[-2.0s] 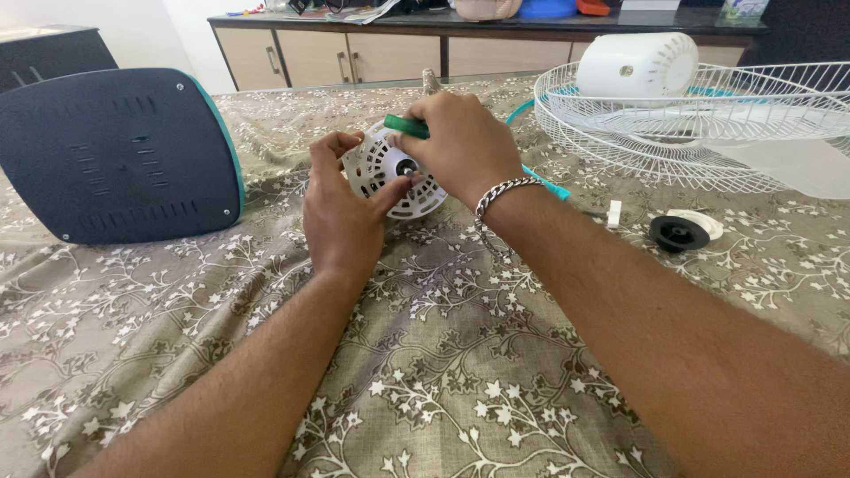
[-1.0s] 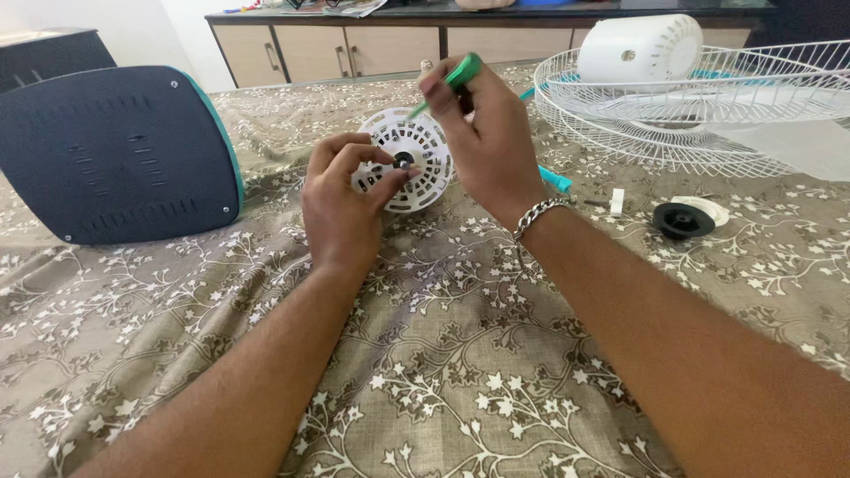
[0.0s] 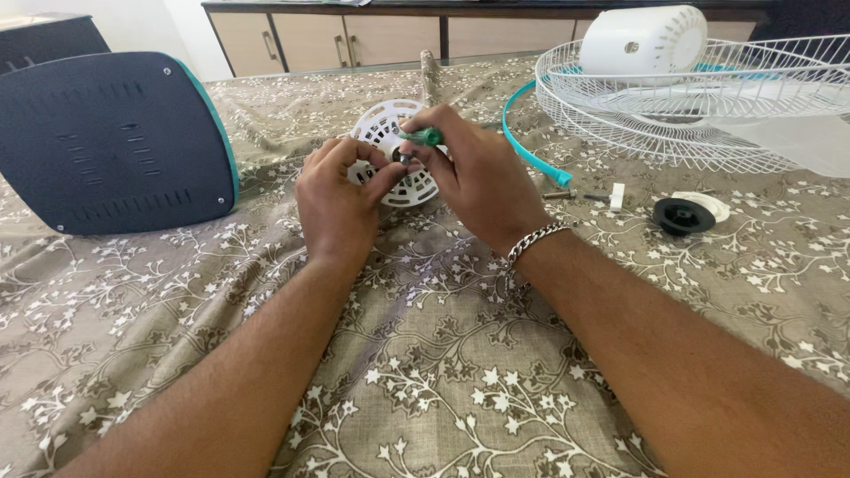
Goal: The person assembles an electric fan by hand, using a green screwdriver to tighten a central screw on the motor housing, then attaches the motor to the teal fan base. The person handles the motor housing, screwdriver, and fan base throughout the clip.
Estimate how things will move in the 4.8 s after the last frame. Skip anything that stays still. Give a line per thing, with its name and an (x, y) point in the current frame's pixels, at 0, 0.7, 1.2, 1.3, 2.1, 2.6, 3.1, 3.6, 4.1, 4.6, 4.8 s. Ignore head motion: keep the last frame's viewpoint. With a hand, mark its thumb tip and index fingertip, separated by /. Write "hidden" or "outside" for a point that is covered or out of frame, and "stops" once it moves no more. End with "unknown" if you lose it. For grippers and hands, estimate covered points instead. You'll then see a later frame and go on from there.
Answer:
left hand: (402, 167)/(380, 168) (408, 172)/(378, 169) (412, 171)/(381, 172) (410, 171)/(382, 171) (396, 158)/(376, 143) (400, 160)/(391, 148) (403, 168)/(391, 158) (407, 172)/(392, 152) (407, 171)/(394, 158) stops
right hand: (414, 145)/(412, 125) (412, 142)/(415, 119) (411, 143)/(416, 119) (407, 140)/(413, 100) (373, 150)/(341, 104) (393, 141)/(360, 100) (374, 148)/(337, 106) (386, 151)/(346, 114) (380, 155)/(356, 110) (387, 160)/(358, 101) (393, 154)/(353, 112)

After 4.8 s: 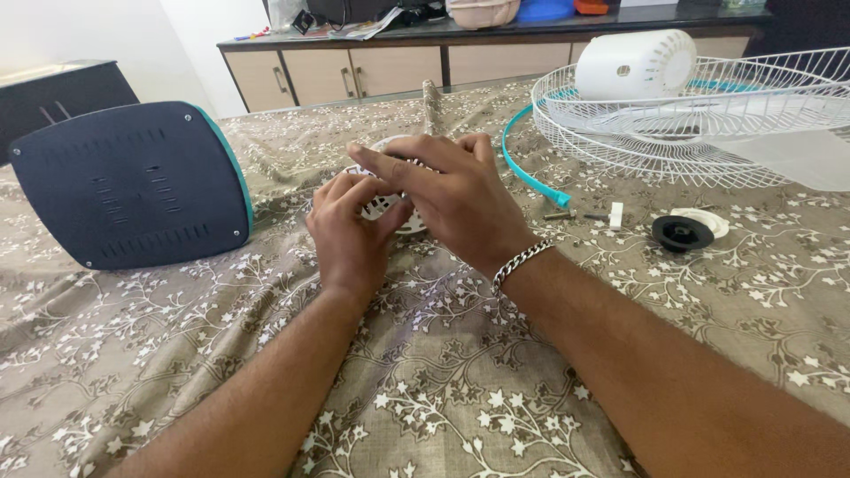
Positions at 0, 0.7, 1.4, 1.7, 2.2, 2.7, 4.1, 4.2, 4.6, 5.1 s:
white fan motor housing: (394, 186) (389, 185) (396, 188) (394, 189) (395, 193) (396, 188) (406, 170) (404, 172) (403, 169) (395, 157)
green screwdriver: hidden hidden hidden hidden hidden hidden hidden (443, 182) (440, 174) (446, 146)
left hand: (410, 208)/(394, 195) (410, 206)/(394, 196) (411, 208)/(395, 195) (410, 207)/(394, 194) (418, 209)/(401, 196) (412, 205)/(395, 184) (405, 245)/(356, 155) (404, 236)/(353, 157) (393, 226)/(358, 144) (389, 215)/(348, 147)
right hand: (394, 188)/(355, 153) (399, 187)/(366, 130) (395, 191)/(359, 155) (396, 191)/(359, 153) (394, 183)/(359, 145) (381, 188)/(358, 175) (424, 179)/(421, 169) (408, 181)/(413, 172) (406, 167)/(409, 162) (415, 135)/(408, 127)

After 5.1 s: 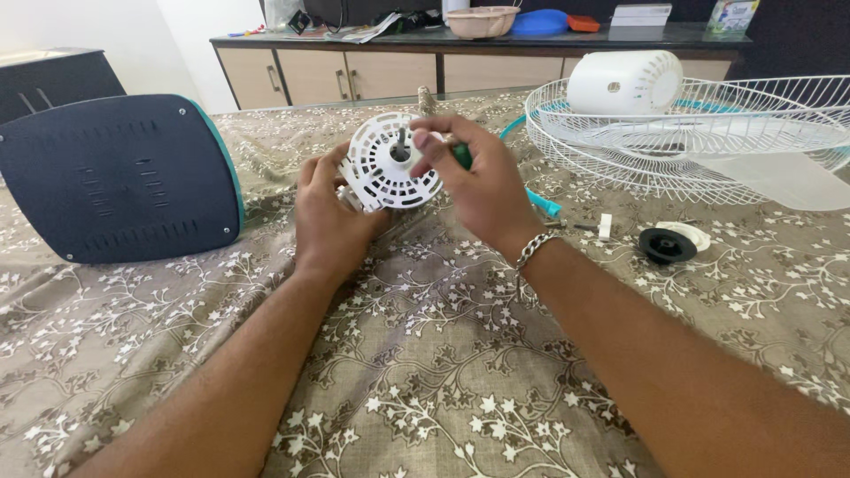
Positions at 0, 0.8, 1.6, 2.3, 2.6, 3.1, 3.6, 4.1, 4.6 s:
white fan motor housing: (394, 161) (402, 167) (402, 169) (403, 172) stops
green screwdriver: (460, 154) (591, 215) (463, 218) (478, 258) stops
small metal screw: hidden (564, 241) (505, 222) (446, 202) (428, 191) (384, 158) (392, 179) (388, 187) (390, 188)
left hand: (387, 218)/(349, 149) (385, 220)/(355, 144) (386, 219)/(357, 147) (390, 223)/(359, 151) (391, 222)/(366, 148) (393, 224)/(368, 146) (406, 226)/(370, 147) stops
right hand: (418, 140)/(410, 133) (565, 263)/(581, 252) (444, 238)/(450, 240) (443, 212)/(457, 206) (425, 199)/(433, 188) (387, 165)/(389, 149) (397, 191)/(402, 176) (393, 197)/(398, 186) (398, 205)/(403, 193)

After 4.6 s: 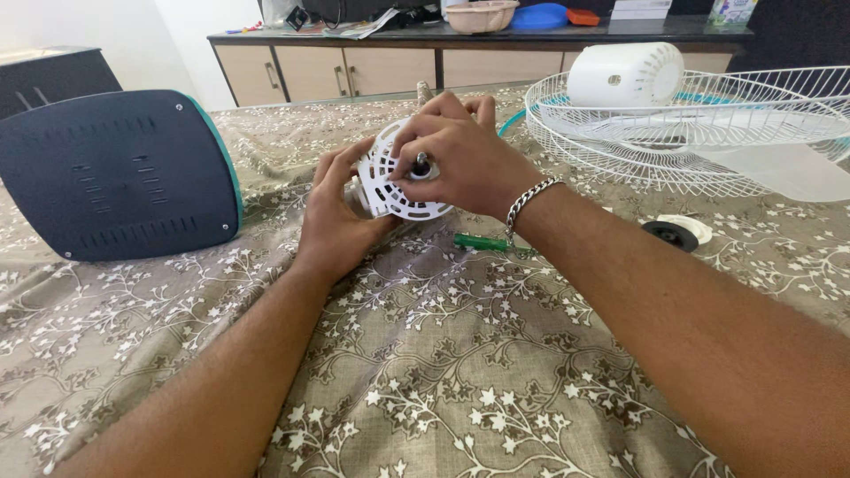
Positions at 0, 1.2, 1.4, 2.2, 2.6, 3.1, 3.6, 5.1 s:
green screwdriver: (482, 243) (482, 243) (482, 243) (482, 243) (482, 243) (482, 243) (482, 246) (438, 155)
right hand: (398, 195)/(403, 184) (400, 178)/(399, 156) (394, 172)/(394, 160) (403, 167)/(383, 156) (399, 171)/(387, 163) (394, 164)/(403, 131) (480, 266)/(472, 241) (421, 163)/(421, 137)

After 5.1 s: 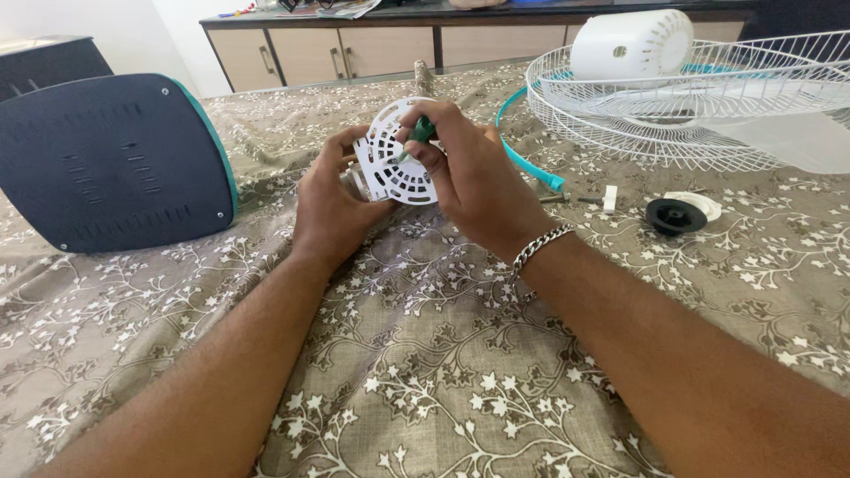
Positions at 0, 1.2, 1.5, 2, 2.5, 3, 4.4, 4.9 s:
white fan motor housing: (401, 154) (398, 154) (394, 150) (400, 155) (396, 155) (404, 175) (405, 168) (407, 167)
left hand: (394, 203)/(363, 133) (390, 200)/(360, 133) (396, 194)/(358, 128) (394, 206)/(359, 145) (394, 207)/(350, 140) (390, 228)/(358, 158) (400, 216)/(372, 131) (401, 221)/(376, 147)
right hand: (412, 147)/(411, 119) (420, 153)/(398, 100) (397, 158)/(367, 116) (377, 177)/(343, 138) (372, 170)/(343, 122) (369, 188)/(352, 159) (387, 189)/(356, 145) (389, 185)/(359, 147)

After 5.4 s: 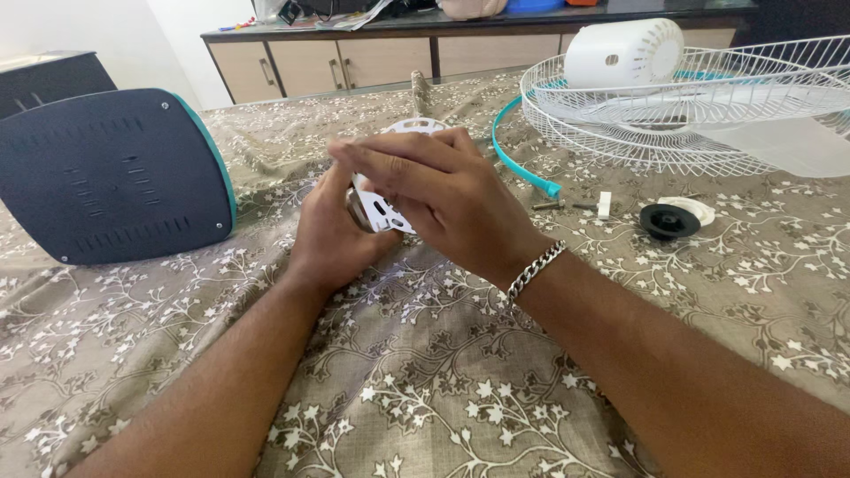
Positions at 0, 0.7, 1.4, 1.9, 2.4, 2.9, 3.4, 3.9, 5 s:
white fan motor housing: (402, 175) (400, 171) (401, 172) (402, 172) (407, 173) (405, 175) (409, 175) (417, 170) (400, 195)
green screwdriver: hidden hidden (391, 175) hidden hidden hidden hidden (381, 198) (519, 172)
left hand: (394, 231)/(374, 156) (393, 227)/(366, 151) (401, 217)/(374, 149) (397, 225)/(368, 156) (402, 225)/(373, 143) (405, 225)/(377, 139) (407, 224)/(382, 162) (401, 217)/(385, 160) (353, 231)/(357, 149)
right hand: (373, 188)/(339, 145) (386, 183)/(358, 132) (377, 197)/(352, 147) (390, 191)/(358, 147) (376, 203)/(348, 177) (378, 191)/(346, 161) (375, 200)/(349, 168) (373, 217)/(347, 195) (511, 181)/(509, 177)

